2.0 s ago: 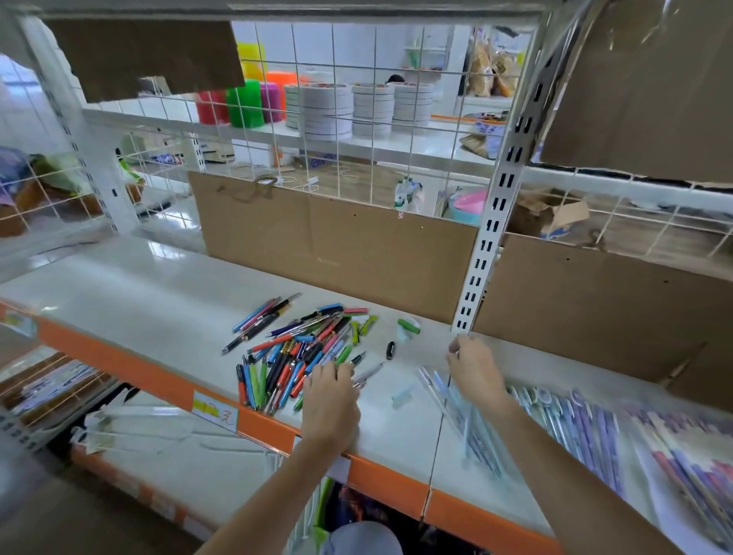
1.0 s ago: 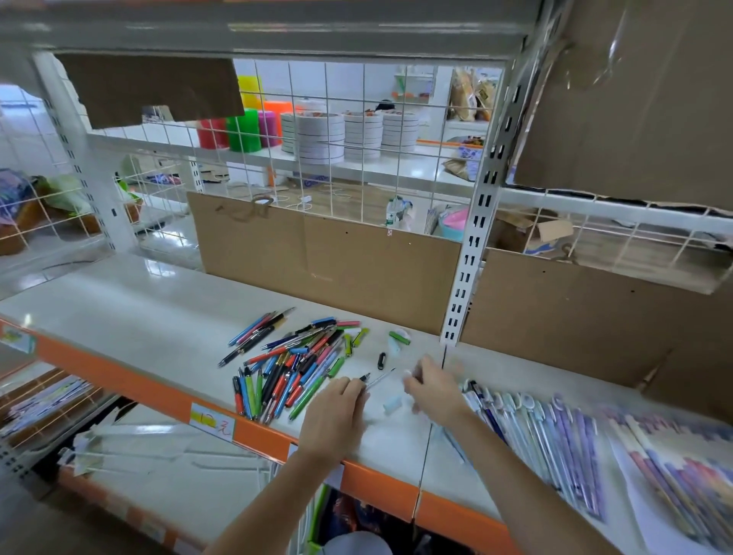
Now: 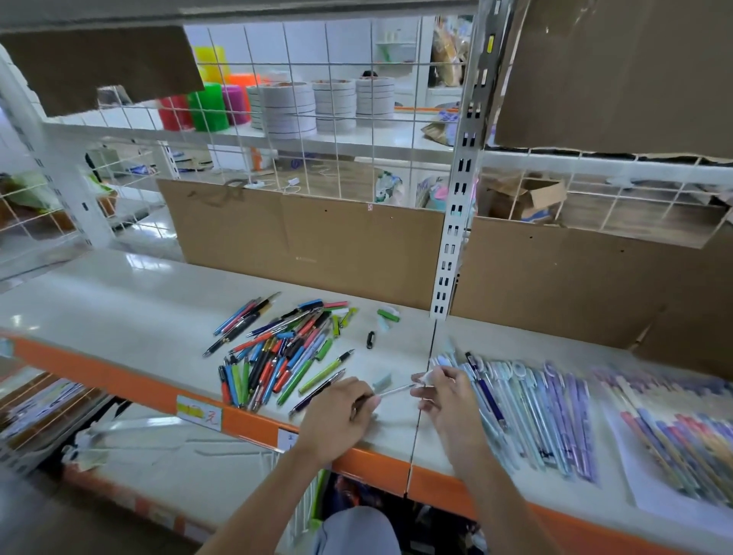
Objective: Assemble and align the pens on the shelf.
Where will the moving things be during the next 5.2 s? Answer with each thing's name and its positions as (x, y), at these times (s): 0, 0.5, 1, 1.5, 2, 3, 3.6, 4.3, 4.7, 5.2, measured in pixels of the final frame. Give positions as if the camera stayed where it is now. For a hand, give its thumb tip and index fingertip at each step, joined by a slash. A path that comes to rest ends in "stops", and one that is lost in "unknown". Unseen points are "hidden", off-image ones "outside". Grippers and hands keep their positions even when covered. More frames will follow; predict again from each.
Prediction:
slim white pen: (387, 392) (380, 390) (378, 388) (377, 383) (422, 379) hidden hidden hidden hidden hidden
clear pen cap with round topper: (427, 379) (410, 379) (405, 378) (407, 368) (409, 328) hidden hidden hidden hidden hidden
lime green pen: (325, 373) (325, 373) (325, 373) (325, 373) (325, 373) (312, 368) (292, 350) (348, 385) (356, 391) (351, 384)
lime green pen cap: (348, 317) (348, 317) (348, 317) (348, 317) (348, 317) (348, 317) (353, 330) (409, 385) (415, 383) (392, 386)
left hand: (377, 391)/(371, 400) (373, 386)/(370, 395) (372, 385)/(368, 394) (370, 379)/(368, 392) (383, 388)/(374, 393) (326, 362)/(321, 360) (318, 360)/(317, 366) (365, 375)/(359, 381) (368, 384)/(360, 389) (360, 381)/(360, 386)
right hand: (432, 367)/(428, 370) (405, 379)/(401, 374) (398, 369)/(396, 382) (393, 365)/(395, 372) (408, 344)/(410, 345) (419, 360)/(422, 349) (365, 322)/(358, 313) (410, 377)/(404, 380) (419, 376)/(412, 377) (389, 383)/(383, 383)

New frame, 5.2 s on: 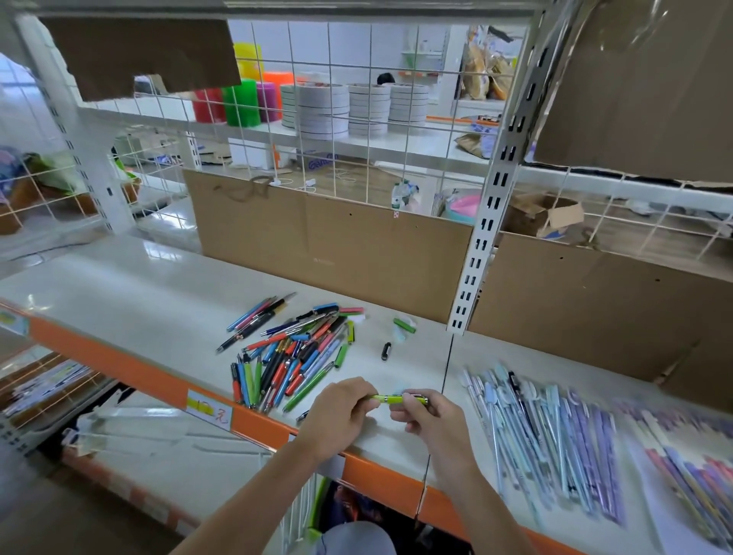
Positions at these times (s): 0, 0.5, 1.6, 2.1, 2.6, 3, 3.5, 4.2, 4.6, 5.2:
lime green pen: (383, 398) (388, 386) hidden (511, 443) stops
lime green pen cap: (408, 399) (421, 344) hidden hidden hidden hidden hidden hidden hidden hidden
green pen: (308, 388) (308, 388) (326, 380) (337, 382) (410, 391) (393, 396) (396, 408) (397, 394) (398, 393) hidden
green pen cap: (341, 355) (341, 355) (377, 364) (435, 394) (437, 398) (441, 399) (433, 405) (420, 387) (417, 378) hidden
black pen with silver tip: (335, 395) (335, 395) (335, 395) (335, 395) (335, 395) (335, 395) (335, 395) (335, 395) (335, 395) (328, 376)
left hand: (375, 391)/(373, 396) (368, 378)/(371, 394) (327, 371)/(307, 371) (342, 379)/(317, 371) (413, 391)/(400, 394) (393, 394)/(387, 393) (409, 403)/(404, 405) (390, 389)/(393, 403) (397, 395)/(400, 401) (324, 369)/(316, 361)
right hand: (405, 396)/(399, 396) (404, 343)/(407, 369) (382, 370)/(382, 375) (440, 394)/(436, 392) (430, 399)/(429, 398) (437, 394)/(433, 397) (428, 400)/(423, 405) (403, 381)/(411, 401) (399, 374)/(399, 393) (438, 385)/(435, 369)

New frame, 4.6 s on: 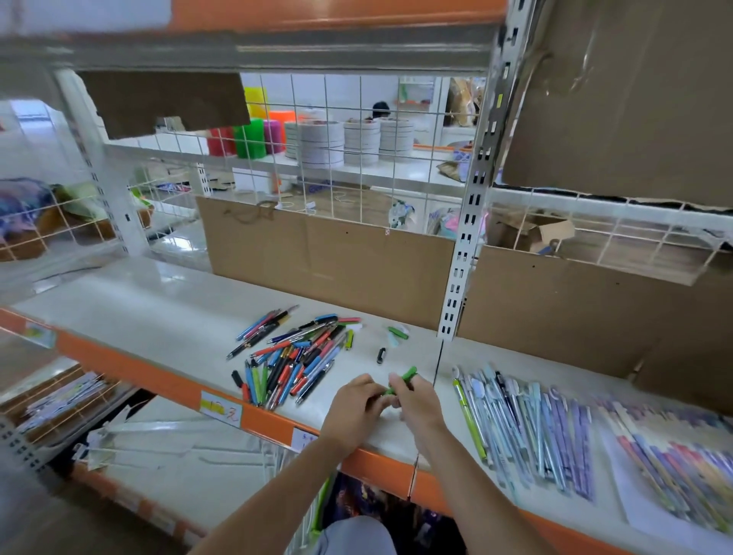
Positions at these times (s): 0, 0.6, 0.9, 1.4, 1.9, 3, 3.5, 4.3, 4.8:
green pen: (392, 390) hidden hidden hidden hidden (455, 418) stops
black pen with gold tip section: hidden hidden hidden hidden hidden hidden hidden (287, 364) (375, 380)
black pen cap: hidden hidden hidden hidden (331, 326) (397, 399) (402, 398) (404, 400) (411, 393)
black pen with silver tip: (315, 382) (323, 373) (326, 370) (345, 398) (345, 398) (345, 398) (345, 398) (345, 398) hidden
left hand: (391, 391)/(393, 397) (324, 371)/(317, 365) (328, 370)/(317, 369) (314, 374)/(307, 372) (314, 382)/(312, 367) (300, 360)/(302, 352) (274, 360)/(276, 370) (287, 365)/(275, 372) (369, 382)/(363, 388)
right hand: (392, 372)/(392, 389) (428, 383)/(425, 370) (394, 355)/(377, 345) (349, 340)/(347, 343) (354, 332)/(334, 321) (393, 395)/(399, 401) (399, 394)/(403, 398) (405, 394)/(403, 400) (413, 389)/(408, 395)

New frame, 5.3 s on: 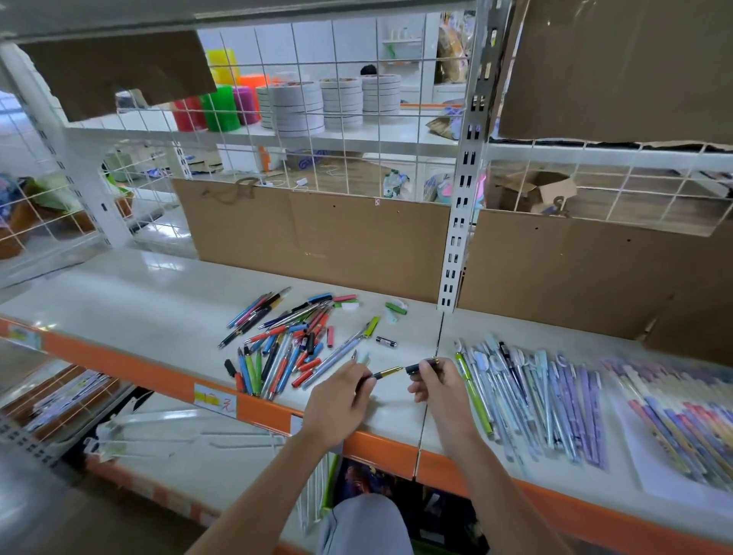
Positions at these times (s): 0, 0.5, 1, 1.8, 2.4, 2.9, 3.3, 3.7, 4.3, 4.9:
black pen with gold tip section: (376, 377) (370, 374) (383, 366) (451, 381) stops
black pen cap: (421, 367) (393, 364) (414, 334) hidden hidden hidden hidden hidden hidden hidden
black pen with silver tip: hidden hidden (346, 363) (360, 356) (374, 377) (375, 383) (367, 381) (408, 402) hidden hidden
black and silver pen cap: (386, 342) (386, 342) (386, 342) (386, 347) (408, 372) (399, 378) (399, 366) (404, 356) hidden hidden
translucent lavender-blue pen: (331, 365) (331, 365) (331, 365) (331, 365) (331, 365) (331, 365) (331, 365) (348, 348) (347, 354) (341, 350)
left hand: (373, 373)/(370, 378) (367, 373)/(366, 381) (353, 360)/(355, 369) (344, 367)/(353, 356) (368, 367)/(367, 373) (372, 377)/(376, 382) (375, 378)/(377, 380) (339, 354)/(337, 355) (337, 355)/(328, 357) (328, 350)/(326, 351)
right hand: (423, 362)/(417, 367) (391, 362)/(384, 370) (394, 343)/(394, 351) (388, 344)/(396, 345) (412, 375)/(404, 370) (401, 377)/(393, 377) (390, 359)/(392, 374) (397, 355)/(406, 368) (396, 323)/(394, 321) (384, 366)/(383, 351)

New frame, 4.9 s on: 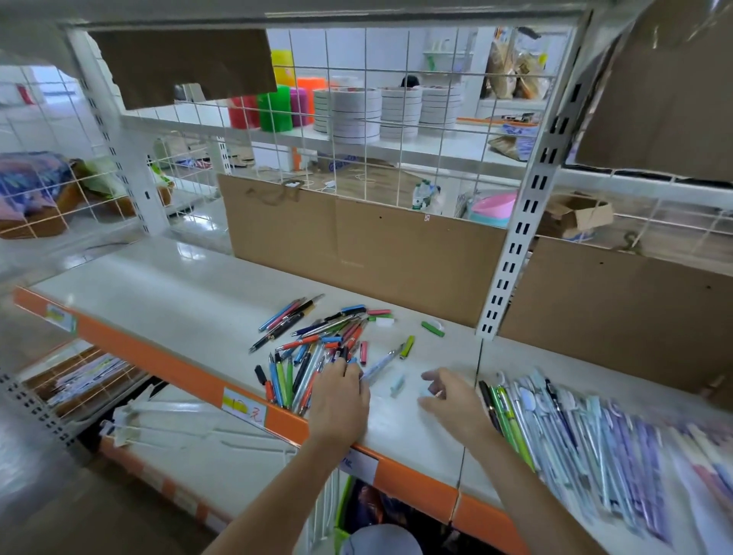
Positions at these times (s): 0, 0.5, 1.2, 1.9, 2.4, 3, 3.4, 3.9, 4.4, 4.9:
translucent lavender-blue pen: (376, 368) (415, 415) (377, 389) (364, 403) (364, 403) (364, 403) (364, 403) (364, 403) (364, 403) (367, 386)
slim light blue pen: hidden hidden hidden (316, 361) (399, 366) (427, 402) (422, 406) (415, 401) (453, 412) (479, 431)
translucent light blue pen cap: (397, 386) (397, 386) (439, 410) (440, 410) (444, 407) (463, 399) (453, 401) (444, 395) (439, 393) (462, 388)
left hand: (364, 368)/(361, 368) (389, 401)/(380, 403) (349, 380)/(344, 384) (300, 369)/(300, 377) (389, 376)/(384, 385) (407, 400)/(400, 408) (405, 397)/(406, 415) (412, 400)/(407, 408) (339, 379)/(343, 380) (352, 384)/(345, 380)
right hand: (421, 392)/(420, 375) (440, 407)/(438, 400) (430, 414)/(431, 412) (429, 414)/(430, 412) (443, 405)/(442, 403) (467, 393)/(463, 391) (448, 401)/(440, 392) (422, 389)/(421, 396) (460, 407)/(458, 386) (418, 407)/(412, 403)

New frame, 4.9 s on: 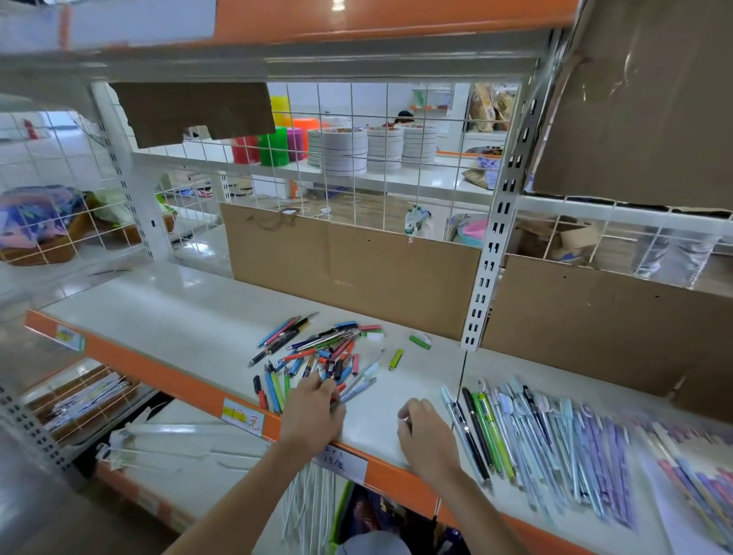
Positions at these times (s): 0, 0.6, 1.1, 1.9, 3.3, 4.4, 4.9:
translucent lavender-blue pen: (356, 390) (361, 420) stops
bright blue pen: hidden hidden hidden hidden (296, 364) (389, 405) (396, 412)
bright blue pen cap: hidden hidden (351, 383) (351, 383) (340, 382) (440, 408) (435, 409)
left hand: (343, 393)/(337, 389) (339, 375)/(331, 372) (340, 385)/(345, 374) (262, 387)/(270, 382) (312, 380)/(306, 378) (378, 403)/(383, 403) (387, 408)/(389, 410)
right hand: (405, 412)/(399, 410) (412, 414)/(401, 410) (411, 412)/(402, 407) (411, 412)/(402, 408) (348, 372)/(355, 366) (438, 406)/(430, 405) (432, 406)/(424, 407)

